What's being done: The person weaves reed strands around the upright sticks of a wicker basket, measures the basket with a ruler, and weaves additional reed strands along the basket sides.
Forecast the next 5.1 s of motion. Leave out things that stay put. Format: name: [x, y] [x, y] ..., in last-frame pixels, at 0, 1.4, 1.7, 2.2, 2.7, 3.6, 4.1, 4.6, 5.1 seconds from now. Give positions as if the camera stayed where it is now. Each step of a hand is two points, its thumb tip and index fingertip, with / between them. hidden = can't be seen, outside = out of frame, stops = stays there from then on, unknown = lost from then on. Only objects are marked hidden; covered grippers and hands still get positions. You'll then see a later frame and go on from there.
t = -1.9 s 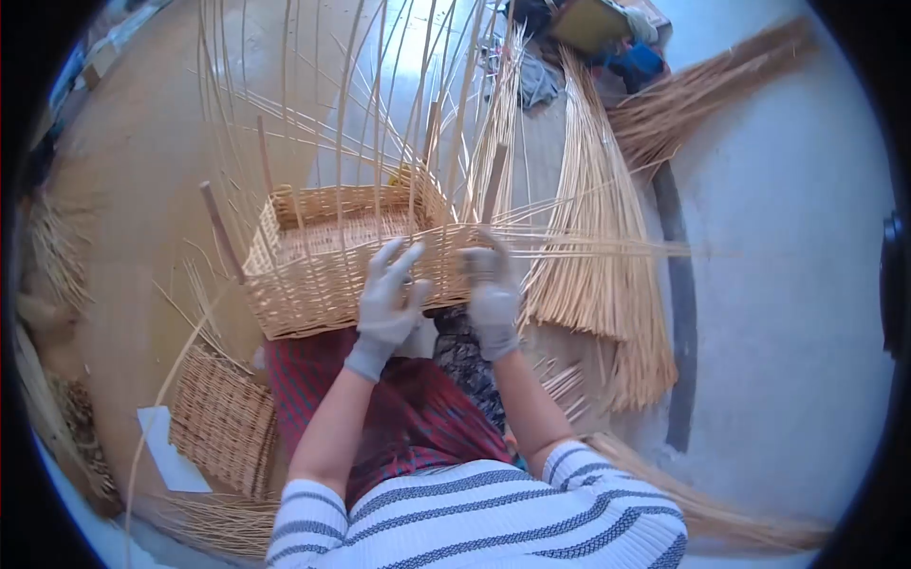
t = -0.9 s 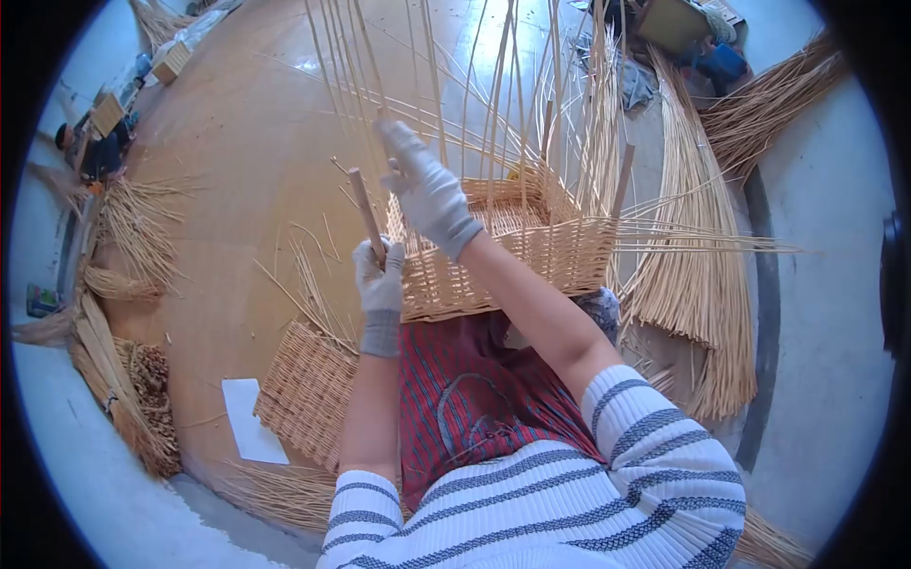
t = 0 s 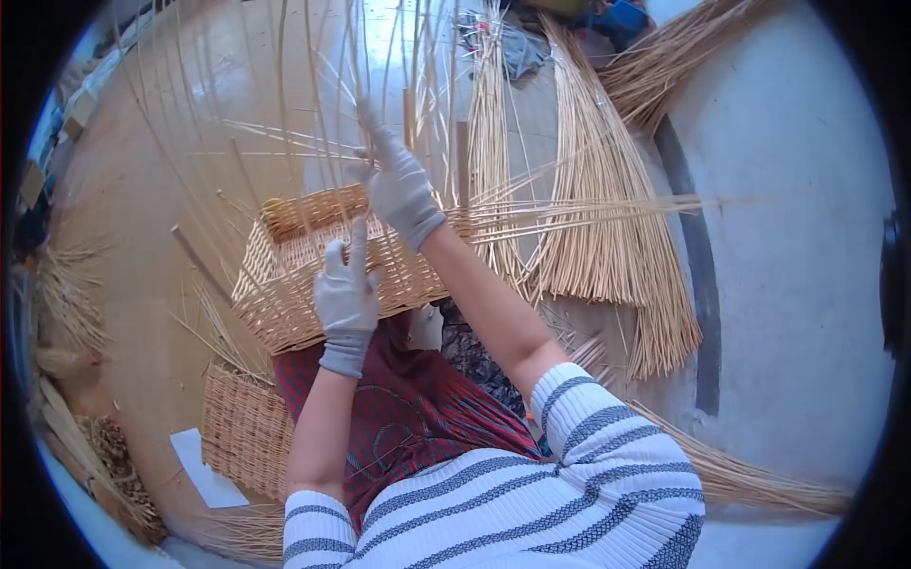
unfinished wicker basket: [339, 267] [365, 262] [351, 268] [348, 250] stops
small tape measure: [552, 381] [552, 381] [552, 381] [552, 381] [528, 371] [429, 323] [501, 132] [505, 125] [486, 244]
left hand: [376, 275]/[363, 225] [420, 132]/[418, 121] [458, 215]/[450, 187] [415, 415]/[413, 408] [435, 388]/[433, 375] [416, 330]/[413, 330] [177, 207]/[176, 199] [178, 216]/[179, 205] [181, 243]/[203, 237]
right hand: [388, 166]/[387, 134] [446, 198]/[463, 192] [461, 190]/[473, 187] [503, 362]/[502, 360] [552, 387]/[553, 373] [443, 348]/[437, 311] [484, 130]/[499, 129] [486, 123]/[503, 124] [477, 262]/[477, 248]

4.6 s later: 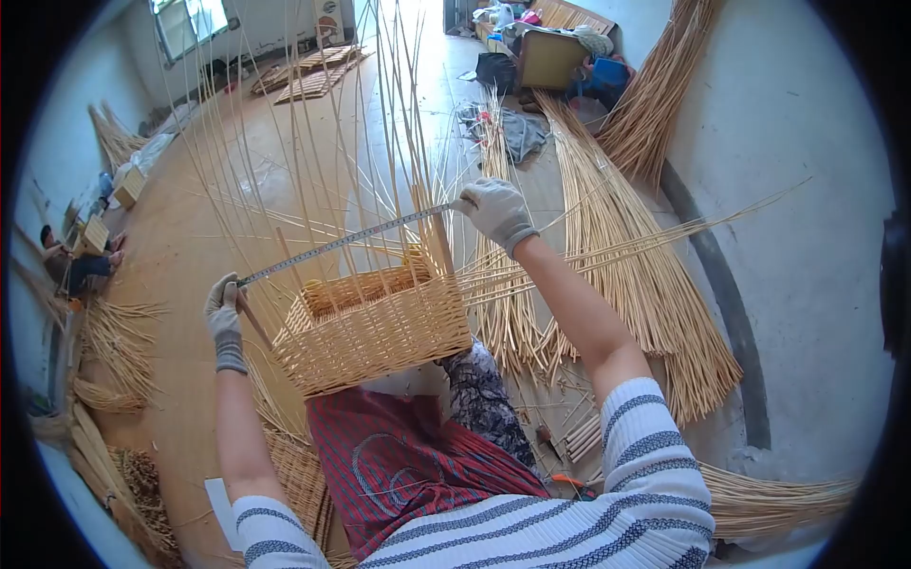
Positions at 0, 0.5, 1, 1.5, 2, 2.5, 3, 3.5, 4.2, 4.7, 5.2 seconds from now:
unfinished wicker basket: [370, 324] [371, 322] [438, 350] [433, 365] [435, 374] [436, 369] [438, 373] [433, 372] [391, 364] [346, 357] [325, 309]
small tape measure: [470, 203] [466, 302] [496, 488] stops
left hand: [232, 282]/[232, 275] [233, 301]/[250, 300] [346, 333]/[360, 363] [489, 531]/[479, 538] [495, 542]/[481, 543] [483, 549]/[475, 540] [486, 541]/[480, 531] [496, 533]/[484, 536] [244, 419]/[254, 410] [423, 329]/[405, 301] [172, 331]/[190, 300]
right hand: [454, 204]/[470, 203] [456, 316]/[459, 307] [508, 414]/[509, 396] [586, 226]/[582, 226] [566, 217]/[565, 223] [550, 245]/[559, 231] [652, 265]/[681, 266] [557, 215]/[552, 228] [524, 254]/[528, 269] [419, 376]/[418, 356] [405, 395]/[401, 393]

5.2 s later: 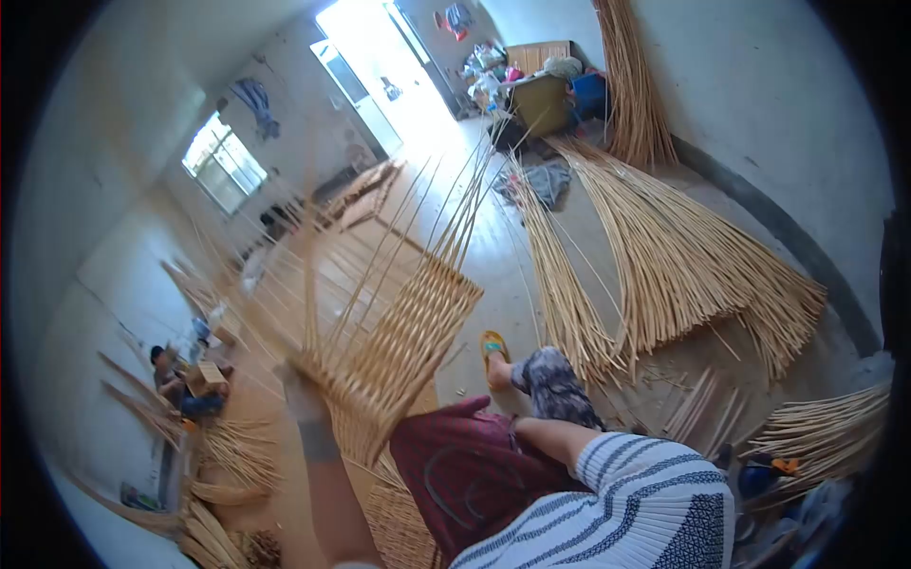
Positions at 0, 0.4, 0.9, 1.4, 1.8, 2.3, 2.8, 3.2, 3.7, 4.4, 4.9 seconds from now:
unfinished wicker basket: [399, 349] [396, 375] [439, 373] [454, 378] [462, 392] [459, 398] [472, 387] [464, 391] [438, 384] [451, 402] [449, 408]
small tape measure: [575, 476] [575, 476] [575, 476] [575, 476] [575, 476] [575, 476] [575, 476] [575, 476] [575, 476] [537, 446] [507, 421]
left hand: [286, 363]/[298, 348] [267, 422]/[280, 419] [311, 367]/[334, 350] [361, 365]/[367, 365] [371, 378]/[379, 385] [363, 393]/[373, 398] [375, 384]/[383, 387] [363, 394]/[373, 390] [384, 420]/[376, 416] [419, 454]/[406, 446] [483, 438]/[490, 431]
right hand: [492, 421]/[490, 421] [530, 314]/[526, 301] [476, 277]/[485, 265] [458, 286]/[466, 283] [464, 315]/[471, 308] [464, 322]/[475, 319] [461, 315]/[474, 310] [465, 316]/[475, 314] [445, 361]/[434, 345] [598, 433]/[605, 419] [496, 424]/[478, 393]

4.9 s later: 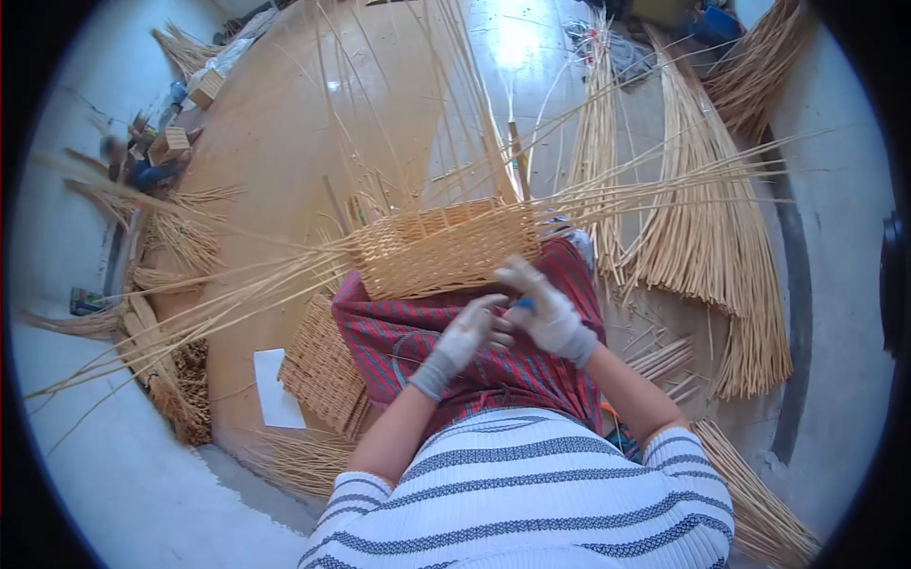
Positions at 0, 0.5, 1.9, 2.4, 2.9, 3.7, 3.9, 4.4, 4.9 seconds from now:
small tape measure: [521, 306] [501, 273] [537, 133] [509, 176] [529, 131] [527, 129] [527, 130] [519, 372] [521, 366]
left hand: [483, 311]/[490, 301] [375, 295]/[376, 292] [310, 198]/[303, 190] [334, 187]/[346, 196] [313, 190]/[329, 190] [324, 189]/[326, 181] [321, 190]/[321, 184] [363, 296]/[354, 288] [348, 295]/[352, 289]
right hand: [516, 311]/[514, 268] [477, 269]/[489, 267] [519, 131]/[522, 130] [489, 146]/[494, 158] [509, 130]/[512, 134] [515, 127]/[517, 126] [517, 128]/[520, 127] [506, 365]/[507, 352] [322, 361]/[306, 352]

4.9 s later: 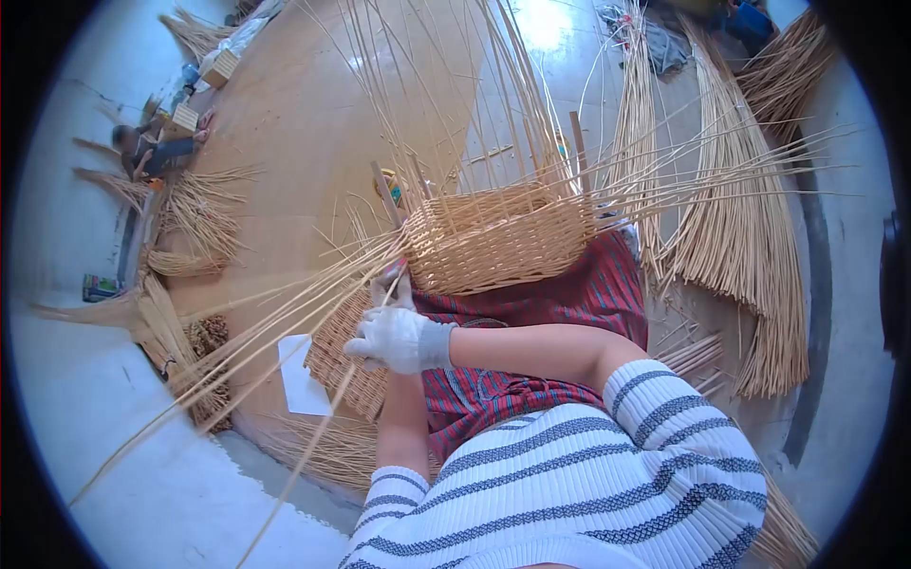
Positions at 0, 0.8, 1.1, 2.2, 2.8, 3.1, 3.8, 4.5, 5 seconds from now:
small tape measure: [554, 351] [521, 320] stops
left hand: [395, 285]/[398, 278] [372, 228]/[398, 220] [428, 258]/[409, 238] [422, 253]/[410, 247] [427, 256]/[422, 250] [438, 257]/[432, 248] [442, 264]/[417, 230] [463, 224]/[456, 247] [459, 193]/[439, 190]
right hand: [375, 361]/[357, 352] [514, 222]/[511, 222] [509, 220]/[510, 220] [404, 175]/[408, 156] [511, 234]/[505, 230] [483, 224]/[485, 222] [418, 181]/[416, 175] [451, 162]/[448, 128] [529, 207]/[524, 211]

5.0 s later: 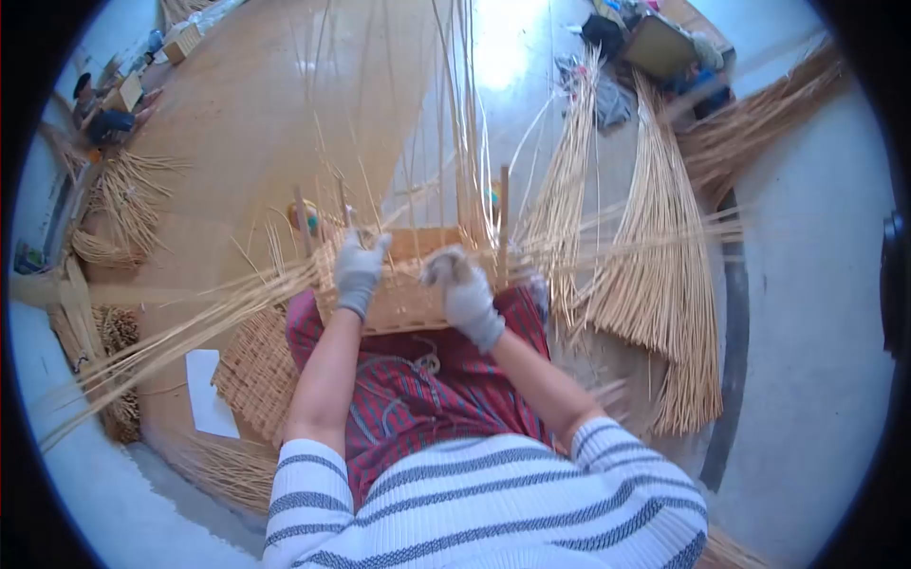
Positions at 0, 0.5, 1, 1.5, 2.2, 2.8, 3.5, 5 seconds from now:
left hand: [379, 231]/[359, 224] [426, 250]/[418, 260] [434, 216]/[417, 205] [482, 243]/[473, 228] [336, 281]/[311, 266] [329, 301]/[310, 275] [337, 305]/[316, 277] [365, 251]/[369, 259]
right hand: [448, 257]/[442, 260] [452, 196]/[449, 177] [533, 238]/[531, 237] [512, 215]/[520, 185] [250, 296]/[246, 280] [340, 217]/[362, 218] [320, 202]/[329, 206] [441, 234]/[435, 231]

